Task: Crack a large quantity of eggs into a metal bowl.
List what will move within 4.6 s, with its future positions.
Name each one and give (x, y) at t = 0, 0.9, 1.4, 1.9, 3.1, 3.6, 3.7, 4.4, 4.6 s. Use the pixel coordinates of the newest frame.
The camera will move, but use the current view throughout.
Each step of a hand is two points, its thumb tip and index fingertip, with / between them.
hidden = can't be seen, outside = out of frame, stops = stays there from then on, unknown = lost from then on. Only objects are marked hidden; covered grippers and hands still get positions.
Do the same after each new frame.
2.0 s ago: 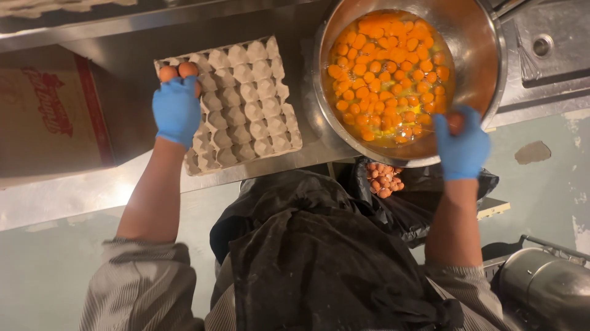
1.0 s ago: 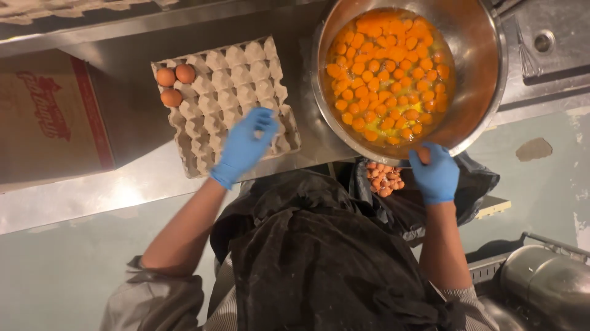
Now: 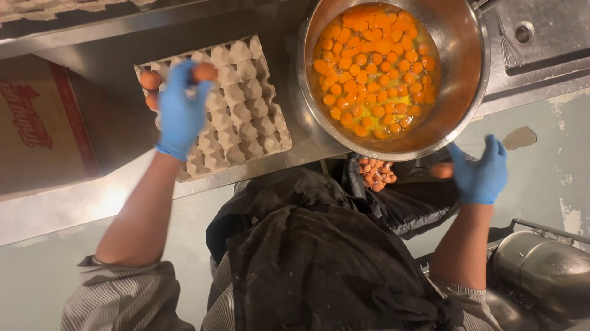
brown egg: (205, 72) (426, 135) (433, 108) hidden hidden hidden hidden hidden hidden
brown egg: (153, 100) (153, 100) (235, 108) (324, 116) (450, 102) (456, 163) hidden hidden hidden
brown egg: (150, 80) (150, 80) (150, 80) (150, 80) (161, 79) (287, 97) (380, 137) (425, 129) (424, 125)
left hand: (210, 85)/(198, 66) (209, 108)/(191, 92) (167, 101)/(134, 72) (312, 130)/(301, 104) (158, 86)/(158, 75) (287, 108)/(288, 93) (373, 140)/(367, 116) (228, 167)/(225, 129) (217, 155)/(211, 119)
right hand: (450, 151)/(485, 141) (409, 135)/(426, 123) (417, 104)/(434, 98) (409, 148)/(442, 117) (432, 98)/(446, 95) (453, 139)/(475, 124) (374, 153)/(393, 124) (410, 126)/(426, 122) (410, 122)/(425, 120)

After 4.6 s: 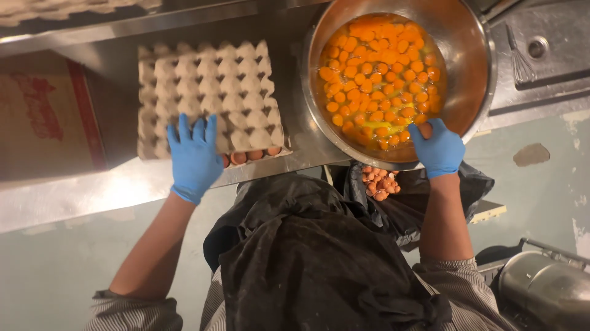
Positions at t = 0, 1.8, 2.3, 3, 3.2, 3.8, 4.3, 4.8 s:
cardboard egg tray: (209, 101) outside outside outside outside outside stops
brown egg: (274, 150) (274, 150) (274, 150) (274, 150) (274, 150) (277, 145) (279, 141) (407, 148)
left hand: (216, 152)/(211, 116) outside outside outside outside (297, 157)/(296, 139) (281, 148)/(275, 138) (309, 141)/(300, 125)
right hand: (411, 126)/(427, 125) outside (76, 5)/outside outside (167, 42)/outside (312, 153)/(314, 136) (339, 182)/(344, 166) (397, 143)/(413, 127)

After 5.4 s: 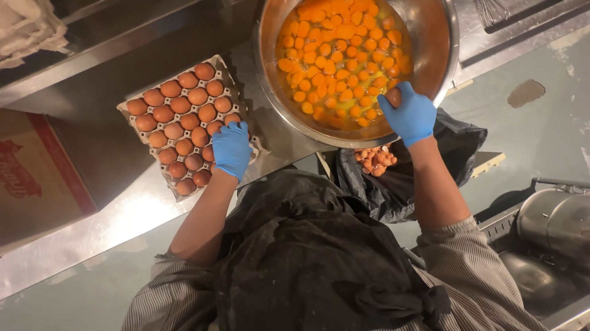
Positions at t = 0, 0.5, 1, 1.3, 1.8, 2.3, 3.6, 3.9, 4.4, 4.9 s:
brown egg: (394, 97) (416, 144) hidden hidden hidden hidden hidden hidden hidden hidden
brown egg: (257, 132) (264, 123) (385, 130) (395, 108) (431, 100) hidden hidden hidden hidden hidden
brown egg: (232, 120) (232, 120) (232, 120) (231, 122) (220, 115) (333, 138) (421, 149) hidden hidden hidden
brown egg: (223, 104) (223, 104) (223, 104) (223, 104) (223, 104) (223, 104) (231, 109) (335, 141) (398, 126) (451, 118)
left hand: (248, 147)/(239, 130) (271, 134)/(260, 113) (276, 133)/(263, 118) (239, 129)/(224, 116) (230, 129)/(217, 118) (335, 147)/(327, 117) (244, 128)/(239, 113) (334, 149)/(328, 124) (224, 107)/(207, 89) (209, 95)/(196, 80)
right hand: (382, 96)/(399, 90) (414, 131)/(444, 108) (376, 126)/(389, 112) (381, 106)/(399, 96) (414, 99)/(432, 88) (331, 150)/(344, 113) (417, 137)/(453, 119) (332, 148)/(336, 119) (385, 126)/(401, 117) (432, 110)/(452, 105)

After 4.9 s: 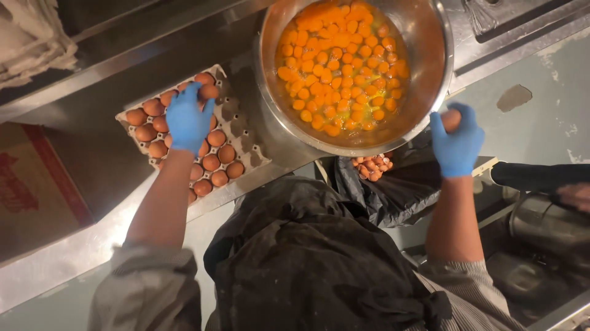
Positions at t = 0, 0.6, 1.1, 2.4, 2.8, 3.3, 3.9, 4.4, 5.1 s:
brown egg: (209, 92) (376, 130) (392, 111) hidden hidden hidden hidden hidden hidden
brown egg: (205, 79) (205, 79) (212, 81) (216, 68) (338, 155) (396, 116) (453, 115) hidden hidden
brown egg: (235, 169) (235, 169) (235, 169) (235, 169) (235, 169) (239, 166) (228, 161) (341, 151) (377, 111)
left hand: (213, 101)/(200, 87) (333, 147)/(329, 126) (218, 98)/(203, 72) (220, 77)/(207, 65) (333, 168)/(325, 141) (247, 175)/(232, 162) (232, 169)/(224, 156) (341, 166)/(332, 135) (233, 163)/(217, 146)
right hand: (432, 112)/(450, 107) (361, 130)/(373, 110) (381, 108)/(397, 99) (434, 136)/(458, 117) (327, 154)/(331, 135) (382, 118)/(399, 103) (437, 111)/(452, 103) (336, 155)/(336, 129) (366, 110)/(380, 100)

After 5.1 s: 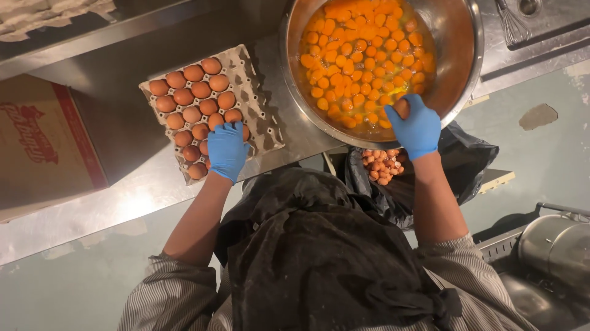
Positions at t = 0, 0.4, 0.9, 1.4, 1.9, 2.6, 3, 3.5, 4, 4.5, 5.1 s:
brown egg: (401, 109) (476, 125) hidden hidden hidden hidden hidden hidden hidden hidden hidden
brown egg: (244, 132) (239, 124) (367, 150) (413, 118) (472, 116) hidden hidden hidden hidden hidden hidden
brown egg: (233, 116) (233, 116) (233, 116) (234, 117) (227, 114) (364, 136) (393, 143) (386, 127) (423, 148) hidden hidden
brown egg: (226, 99) (226, 99) (226, 99) (226, 99) (226, 99) (226, 99) (226, 99) (232, 122) (293, 139) (401, 137) (391, 102)
left hand: (248, 146)/(234, 127) (246, 133)/(232, 117) (360, 158)/(356, 138) (242, 130)/(226, 113) (232, 122)/(220, 105) (337, 142)/(331, 109) (217, 124)/(206, 102) (235, 131)/(222, 116) (291, 152)/(281, 127) (263, 139)/(258, 124) (226, 99)/(219, 83)
right hand: (389, 106)/(405, 98) (459, 118)/(475, 114) (352, 148)/(355, 129) (399, 119)/(414, 108) (450, 114)/(471, 106) (353, 138)/(364, 117) (385, 143)/(396, 133) (372, 127)/(388, 130) (402, 152)/(429, 124) (389, 134)/(400, 128) (375, 105)/(394, 99)

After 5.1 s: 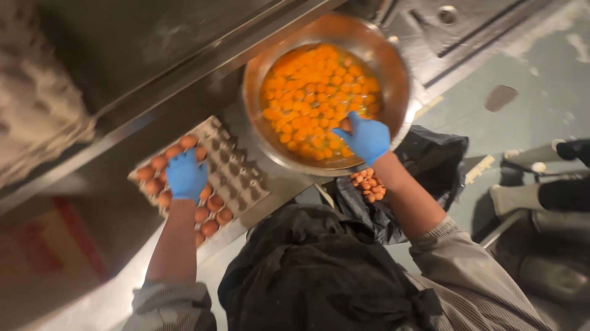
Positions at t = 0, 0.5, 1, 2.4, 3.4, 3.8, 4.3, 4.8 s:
brown egg: (347, 125) (446, 153) hidden hidden hidden hidden hidden hidden
brown egg: (200, 153) (200, 158) (261, 172) (422, 153) hidden hidden hidden hidden
brown egg: hidden (199, 241) hidden hidden (367, 139) (384, 114) (395, 172) hidden
brown egg: (189, 142) (189, 142) (189, 142) (189, 142) (189, 142) (195, 138) (194, 136) (229, 132)
left hand: (204, 161)/(194, 149) (202, 166)/(189, 154) (260, 183)/(250, 164) unknown
right hand: (336, 131)/(351, 120) (417, 154)/(435, 147) (340, 189)/(350, 155) (405, 151)/(428, 135) (353, 143)/(366, 131) (367, 117)/(382, 103) (404, 161)/(430, 141) (362, 159)/(374, 130)

